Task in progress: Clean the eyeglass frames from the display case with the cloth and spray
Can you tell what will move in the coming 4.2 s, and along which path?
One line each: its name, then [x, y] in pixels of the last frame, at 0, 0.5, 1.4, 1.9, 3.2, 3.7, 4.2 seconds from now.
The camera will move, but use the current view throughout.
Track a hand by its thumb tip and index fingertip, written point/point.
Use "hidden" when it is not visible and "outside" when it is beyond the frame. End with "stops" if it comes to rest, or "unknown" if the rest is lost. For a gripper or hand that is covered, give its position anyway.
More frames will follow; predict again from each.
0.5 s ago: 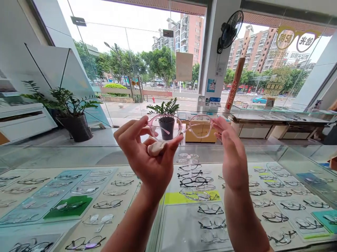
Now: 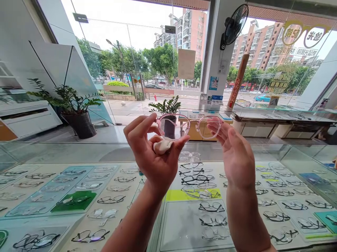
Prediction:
pink clear eyeglass frames: [191, 126] [197, 128] [194, 134] [196, 139] [194, 165] [199, 164] [193, 147]
beige cleaning cloth: [163, 146] [169, 143] [179, 144] [179, 145] [155, 185] [155, 185] hidden
left hand: [190, 137]/[159, 114] [194, 138]/[166, 115] [198, 145]/[191, 119] [201, 151]/[193, 120] [196, 176]/[194, 178] [201, 167]/[197, 169] [191, 146]/[191, 146]
right hand: [228, 129]/[211, 117] [230, 125]/[211, 117] [206, 140]/[203, 143] [206, 145]/[206, 150] [198, 174]/[196, 174] [205, 173]/[203, 171] unknown

